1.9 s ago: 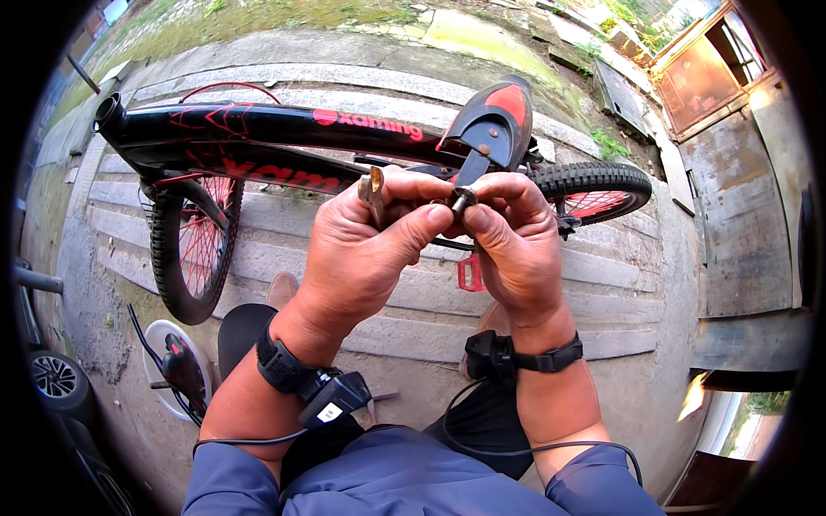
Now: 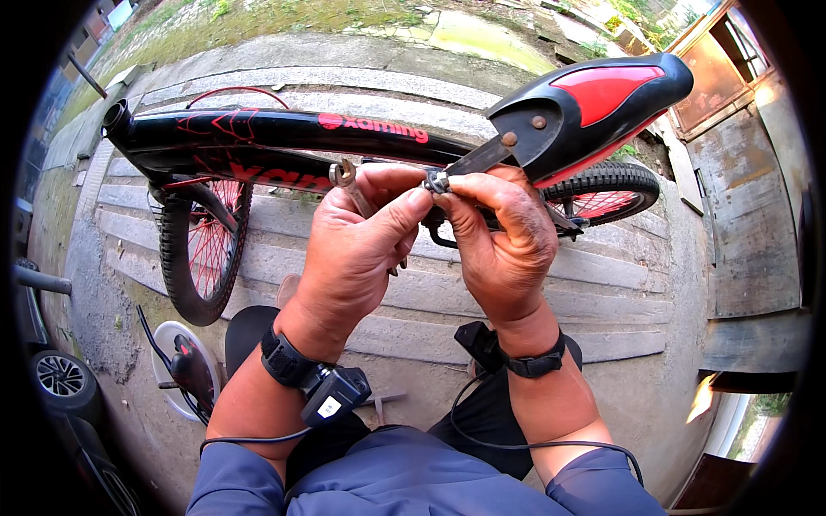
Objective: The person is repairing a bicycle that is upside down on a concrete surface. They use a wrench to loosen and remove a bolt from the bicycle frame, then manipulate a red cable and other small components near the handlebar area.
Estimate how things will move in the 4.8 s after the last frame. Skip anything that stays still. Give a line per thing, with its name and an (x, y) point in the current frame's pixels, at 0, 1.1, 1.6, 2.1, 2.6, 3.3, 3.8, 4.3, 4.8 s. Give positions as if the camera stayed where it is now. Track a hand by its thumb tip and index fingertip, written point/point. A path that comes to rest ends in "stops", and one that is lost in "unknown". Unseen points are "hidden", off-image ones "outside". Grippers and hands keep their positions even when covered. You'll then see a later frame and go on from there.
black and red mudguard: (581, 114) (581, 107) (583, 107) (580, 105) (578, 102) (554, 107) (548, 106) (537, 104) (534, 104)
metal wrench: (364, 209) (370, 204) (371, 196) (365, 195) (364, 197) (351, 196) (350, 191) (337, 192) (337, 187)
small metal nut and bolt: (436, 183) (434, 182) (433, 182) (429, 182) (427, 182) (408, 178) (398, 177) (392, 176) (390, 176)
left hand: (416, 191)/(422, 178) (401, 173)/(423, 181) (413, 181)/(428, 182) (403, 168)/(426, 177) (403, 170)/(420, 182) (388, 181)/(403, 179) (375, 175)/(392, 185) (360, 174)/(379, 171) (358, 170)/(378, 180)
right hand: (444, 195)/(457, 179) (441, 193)/(454, 179) (444, 196)/(453, 178) (438, 195)/(450, 181) (434, 198)/(446, 180) (431, 194)/(442, 182) (423, 199)/(438, 185) (420, 198)/(430, 184) (417, 199)/(429, 184)

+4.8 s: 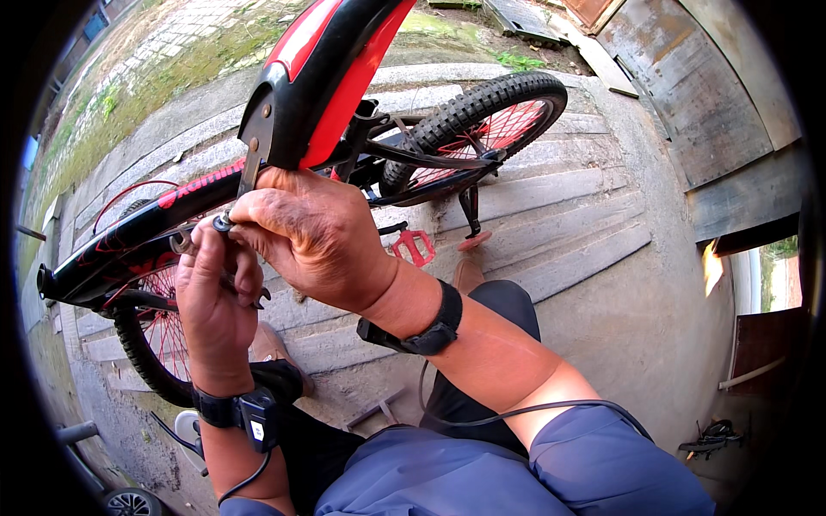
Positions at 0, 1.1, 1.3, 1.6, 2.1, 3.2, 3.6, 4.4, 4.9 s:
black and red mudguard: (316, 77) (307, 82) (311, 82) (306, 81) (303, 82) (300, 81) (298, 82) (296, 86) (294, 88)
metal wrench: (196, 253) (195, 255) (194, 255) (193, 254) (193, 253) (216, 269) (216, 270) (187, 252) (216, 270)

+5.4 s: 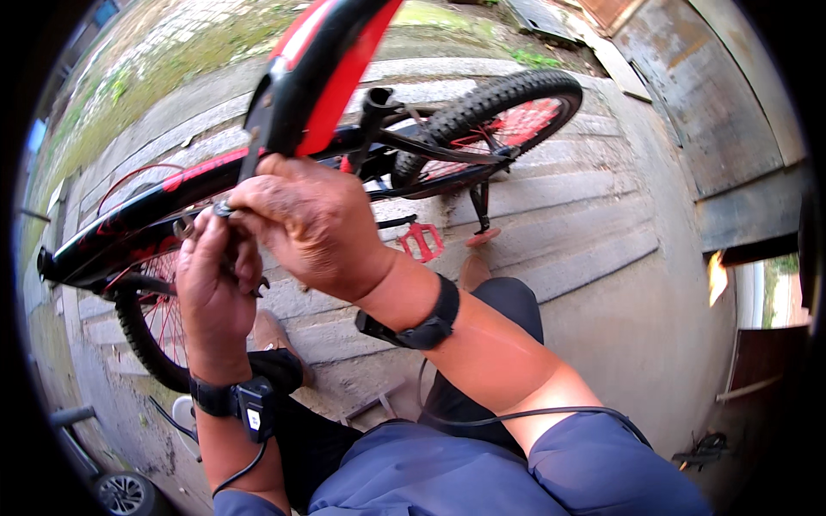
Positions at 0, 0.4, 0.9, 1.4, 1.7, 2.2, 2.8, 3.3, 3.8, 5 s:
black and red mudguard: (316, 75) (347, 64) (316, 64) (58, 164) hidden (183, 456) (207, 451) (192, 461) stops
metal wrench: (222, 258) (234, 264) (198, 245) (85, 326) (103, 474) (229, 494) (232, 485) (190, 481) (246, 311) (324, 280)
small metal nut and bolt: (225, 209) (237, 208) (244, 226) hidden hidden hidden hidden hidden hidden hidden
left hand: (213, 221)/(229, 213) (205, 210)/(246, 207) (224, 220)/(241, 204) (91, 309)/(89, 278) (98, 455)/(92, 444) (221, 482)/(225, 484) (226, 478)/(231, 479) (184, 479)/(188, 470) (234, 302)/(255, 288) (340, 304)/(340, 304)
right hand: (251, 215)/(242, 199) (257, 215)/(248, 198) (261, 232)/(243, 207) (287, 214)/(270, 178) (299, 218)/(282, 190) (328, 272)/(310, 251) (354, 284)/(340, 260) (330, 271)/(312, 248) (317, 313)/(306, 279) (317, 261)/(314, 248)

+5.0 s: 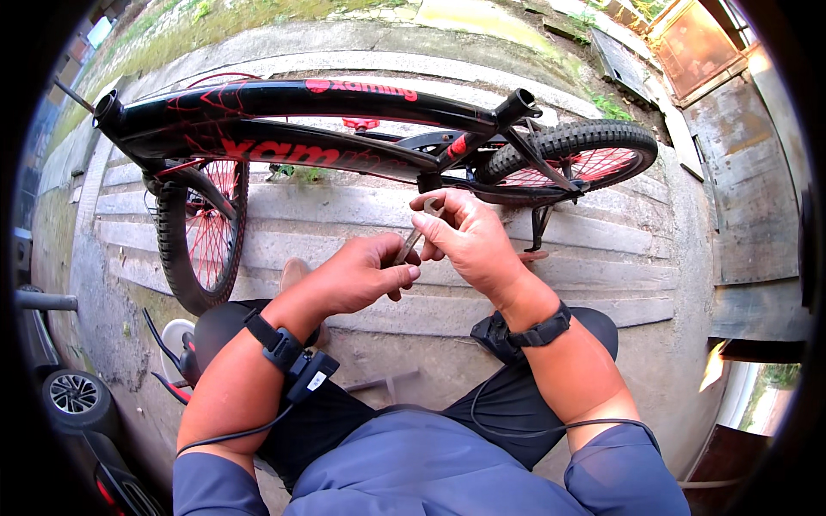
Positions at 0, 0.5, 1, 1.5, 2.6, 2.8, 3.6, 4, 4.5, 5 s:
metal wrench: (412, 240) (406, 242) (399, 256) (389, 282) (387, 286) (387, 287) (386, 287) (387, 287) (376, 288) (369, 287)
left hand: (418, 268)/(414, 269) (410, 273)/(411, 271) (406, 273)/(417, 256) (389, 292)/(386, 288) (385, 295)/(382, 289) (385, 296)/(382, 288) (386, 297)/(382, 288) (384, 298)/(380, 289) (374, 295)/(375, 289) (371, 294)/(372, 290)
right hand: (417, 219)/(413, 207) (403, 254)/(393, 244) (395, 269)/(389, 260) (388, 294)/(388, 283) (387, 297)/(388, 286) (388, 298)/(388, 286) (387, 298)/(388, 285) (387, 300)/(391, 287) (381, 298)/(383, 284) (378, 297)/(386, 285)

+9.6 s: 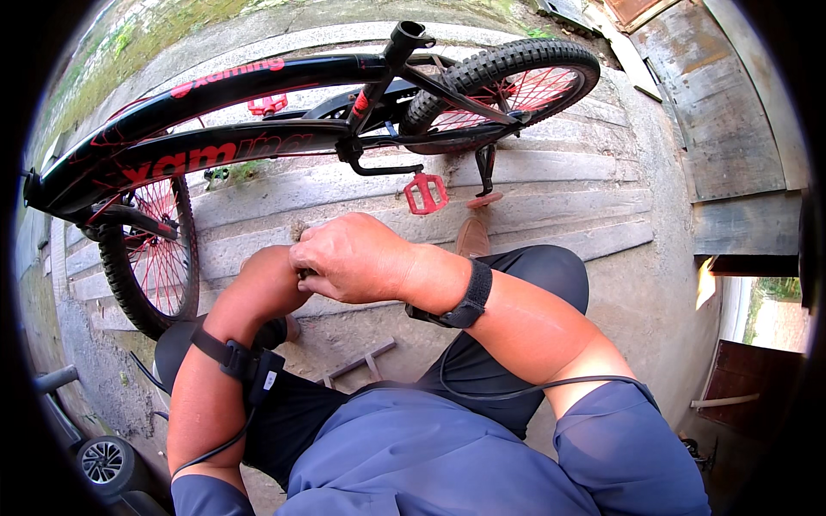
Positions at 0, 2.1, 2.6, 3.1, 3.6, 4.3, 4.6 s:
metal wrench: (303, 273) hidden (305, 274) (305, 274) (305, 268) (340, 189) (377, 173)

